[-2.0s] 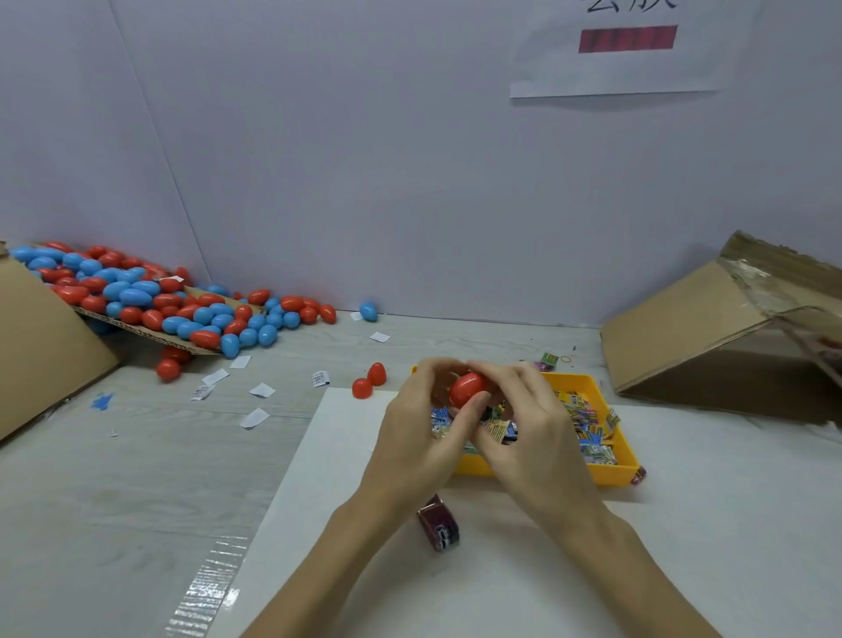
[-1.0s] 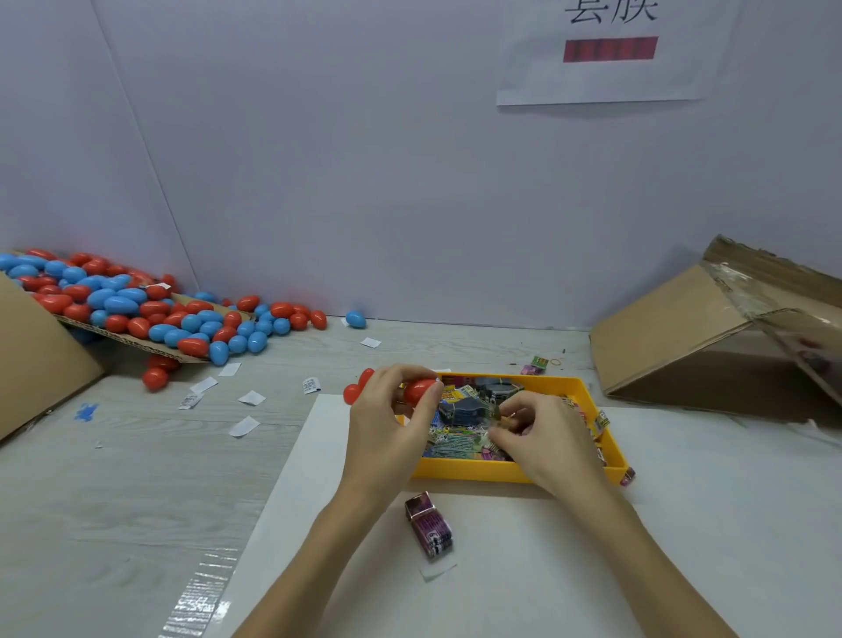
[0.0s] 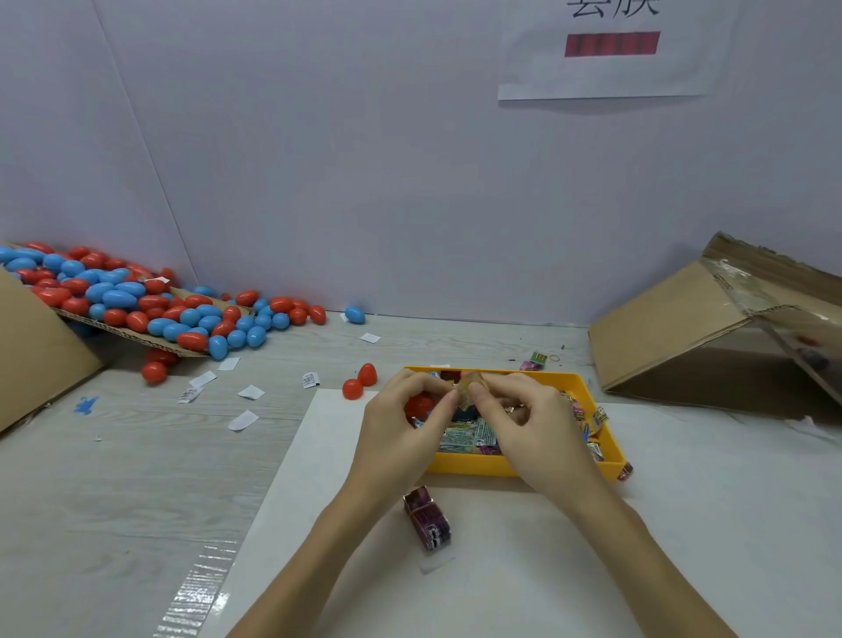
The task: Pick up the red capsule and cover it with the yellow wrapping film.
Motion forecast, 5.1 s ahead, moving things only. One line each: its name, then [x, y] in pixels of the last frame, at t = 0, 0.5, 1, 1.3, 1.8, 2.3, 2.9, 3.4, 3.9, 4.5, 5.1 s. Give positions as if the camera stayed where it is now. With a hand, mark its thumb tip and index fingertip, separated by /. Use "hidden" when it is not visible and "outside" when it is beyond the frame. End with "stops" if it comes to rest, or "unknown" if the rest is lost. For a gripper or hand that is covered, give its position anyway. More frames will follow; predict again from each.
red plastic capsule: [420, 405] [421, 405] [436, 383] [458, 389] [465, 403] [461, 390] [458, 392] [454, 387] [452, 387] [450, 386] [451, 374]
yellow wrapping film: [467, 387] [467, 392] [484, 394] [491, 393] [492, 393] [481, 383] [480, 392] [469, 373] [468, 373] [466, 373] [468, 381]
left hand: [456, 393]/[457, 400] [454, 398]/[456, 404] [436, 385]/[437, 364] [460, 391]/[451, 375] [476, 403]/[468, 387] [464, 400]/[455, 379] [462, 399]/[455, 379] [453, 388]/[455, 370] [453, 388]/[455, 367] [449, 385]/[454, 364] [461, 395]/[449, 347]
right hand: [475, 384]/[464, 373] [477, 388]/[478, 372] [486, 375]/[485, 382] [495, 374]/[494, 387] [501, 372]/[496, 386] [486, 383]/[481, 379] [496, 372]/[481, 379] [476, 380]/[477, 361] [475, 381]/[478, 362] [475, 383]/[475, 363] [475, 378]/[453, 377]

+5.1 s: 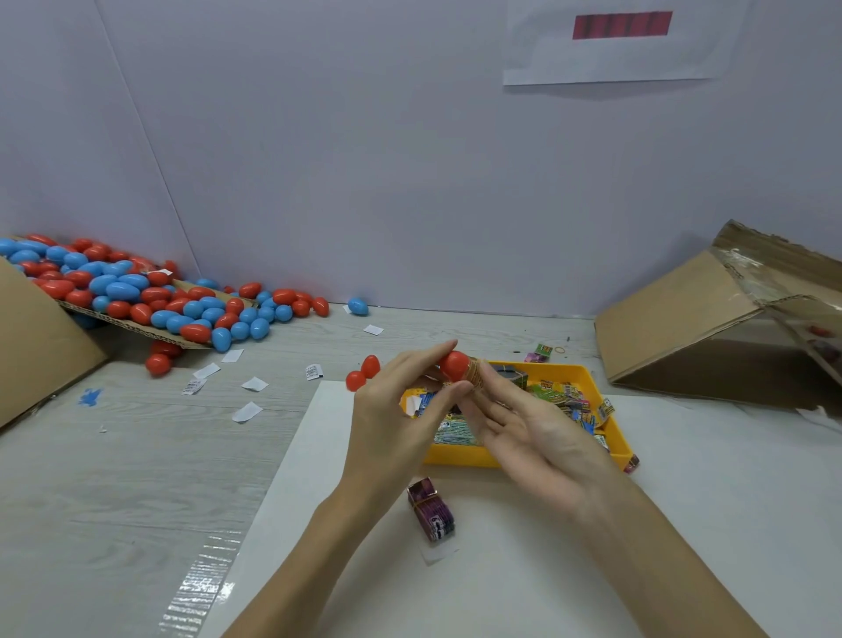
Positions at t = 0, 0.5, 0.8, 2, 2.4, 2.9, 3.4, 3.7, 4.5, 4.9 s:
red plastic capsule: [455, 366] [461, 373] [463, 376] [464, 387] [463, 382] [458, 371] [458, 372] [460, 371] [696, 273] [836, 285]
yellow wrapping film: [472, 372] [476, 380] [477, 382] hidden [468, 382] [463, 369] [458, 370] [461, 370] [696, 273] [837, 281]
left hand: [465, 386]/[453, 338] [465, 389]/[466, 344] [466, 386]/[472, 348] [461, 387]/[469, 359] [459, 378]/[461, 356] [456, 375]/[461, 344] [451, 370]/[454, 344] [454, 370]/[458, 343] [430, 377]/[443, 378] [423, 376]/[434, 379]
right hand: [479, 369]/[457, 368] [471, 377]/[443, 382] [467, 373]/[436, 387] [469, 367]/[443, 379] [456, 395]/[469, 370] [472, 373]/[470, 365] [477, 363]/[468, 350] [484, 363]/[472, 347] [705, 272]/[668, 263] [672, 288]/[643, 280]

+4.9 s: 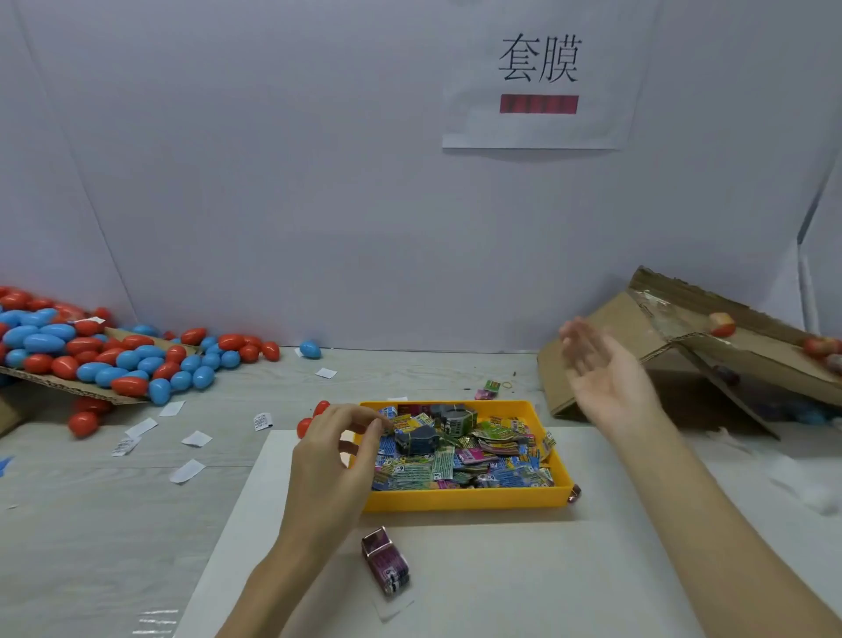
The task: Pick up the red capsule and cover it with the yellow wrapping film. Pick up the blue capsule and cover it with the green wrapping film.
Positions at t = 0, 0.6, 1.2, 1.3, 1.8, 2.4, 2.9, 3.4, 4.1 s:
blue plastic capsule: hidden hidden [316, 387] [371, 396] [425, 420] [411, 413] [360, 411] [383, 420] [406, 419]
green wrapping film: hidden hidden hidden hidden hidden hidden [404, 466] [421, 453] [458, 428]
left hand: [375, 423]/[386, 425] [238, 379]/[226, 357] [332, 374]/[322, 371] [387, 388]/[374, 377] [415, 404]/[423, 420] [424, 416]/[426, 408] [353, 411]/[385, 406] [415, 440]/[420, 424] [417, 424]/[409, 406]
right hand: [596, 329]/[572, 322] [444, 414]/[433, 432] [434, 420]/[433, 436] [432, 422]/[431, 428] [411, 443]/[424, 400] [421, 437]/[418, 406] [402, 462]/[409, 486] [429, 451]/[423, 415] [458, 406]/[463, 433]

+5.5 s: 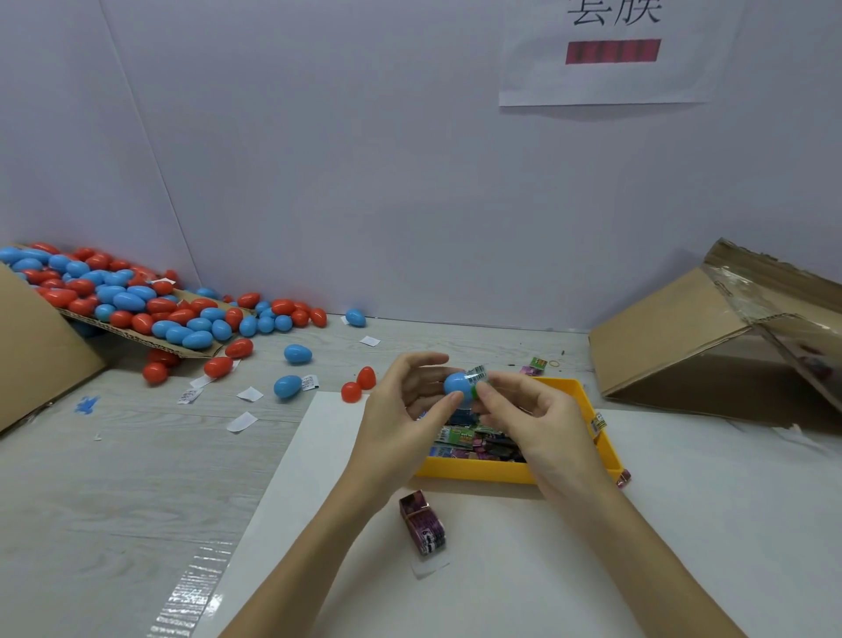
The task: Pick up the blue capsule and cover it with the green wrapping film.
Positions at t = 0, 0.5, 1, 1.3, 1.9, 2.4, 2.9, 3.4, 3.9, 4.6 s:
green wrapping film: [476, 381] [481, 387] [485, 387] [482, 391] [486, 398] [484, 392] [486, 396] [486, 410] [471, 387] [468, 389]
left hand: [460, 396]/[449, 361] [465, 399]/[457, 361] [468, 403]/[461, 364] [469, 402]/[465, 370] [476, 401]/[468, 346] [475, 394]/[472, 357] [473, 395]/[475, 358] [474, 400]/[479, 366] [467, 392]/[470, 354] [463, 405]/[462, 360]
right hand: [482, 385]/[482, 370] [491, 381]/[488, 372] [487, 382]/[484, 380] [484, 380]/[481, 380] [488, 373]/[466, 381] [479, 371]/[450, 383] [479, 370]/[445, 381] [476, 378]/[452, 387] [481, 382]/[453, 387] [481, 383]/[444, 387]

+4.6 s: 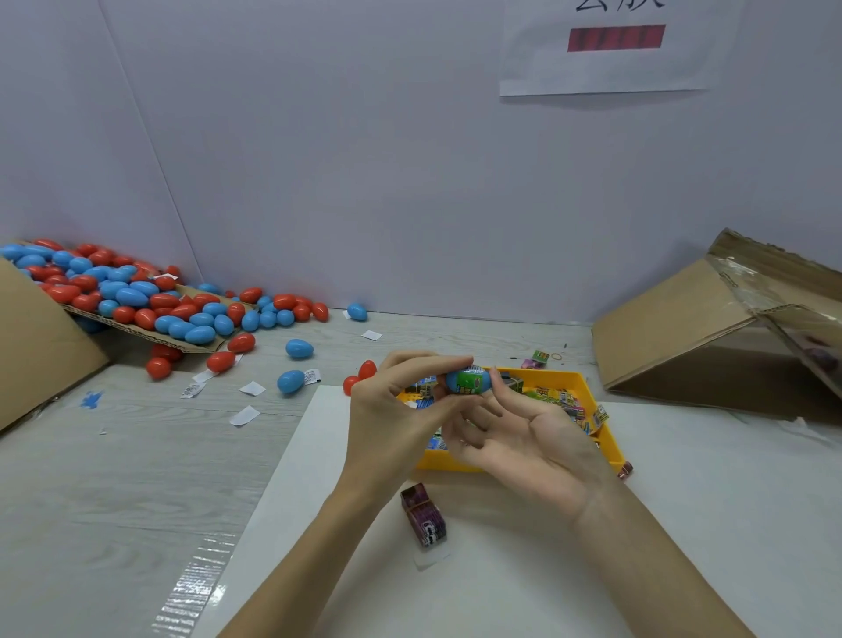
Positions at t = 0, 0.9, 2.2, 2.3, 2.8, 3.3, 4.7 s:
blue plastic capsule: [468, 381] [476, 376] [471, 379] [512, 331] outside hidden hidden
green wrapping film: [468, 381] [481, 376] [476, 379] [519, 331] outside hidden hidden
blue plastic capsule: [291, 381] [291, 381] [291, 381] [291, 381] [291, 381] hidden [455, 374]
left hand: [464, 397]/[463, 353] [472, 392]/[467, 346] [468, 410]/[458, 358] [487, 402]/[448, 343] [452, 384]/[445, 382] [308, 384]/[291, 358] [436, 354]/[454, 366]
right hand: [481, 376]/[445, 380] [491, 359]/[446, 375] [455, 384]/[474, 372] [507, 332]/[507, 339] [658, 296]/[615, 298] [482, 381]/[476, 395] [455, 388]/[461, 346]

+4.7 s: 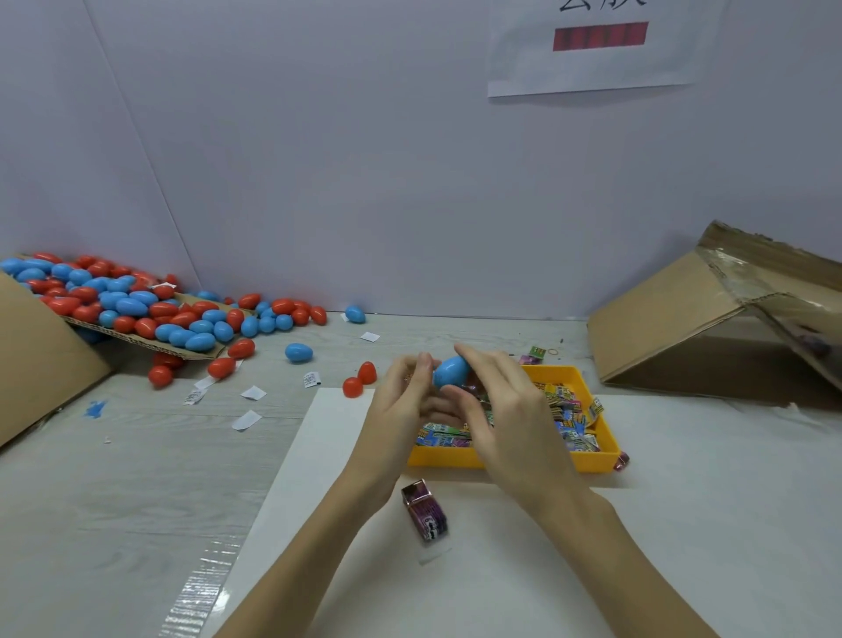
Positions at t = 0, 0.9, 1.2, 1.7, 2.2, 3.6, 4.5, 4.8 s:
blue plastic capsule: [450, 372] [390, 369] [394, 372] [398, 372] [400, 374] [438, 383] [437, 380] [437, 372]
green wrapping film: hidden hidden hidden [460, 431] [467, 415] [457, 379] stops
left hand: [431, 353]/[450, 364] [371, 343]/[397, 351] [378, 345]/[404, 356] [383, 344]/[409, 358] [388, 346]/[414, 358] [448, 383]/[442, 369] [449, 377]/[445, 363] [449, 374]/[447, 353]
right hand: [451, 386]/[456, 344] [449, 401]/[447, 438] [455, 402]/[469, 436] [457, 418]/[455, 419] [472, 400]/[465, 401] [467, 376]/[466, 366] [465, 372]/[462, 358] [465, 372]/[460, 360]

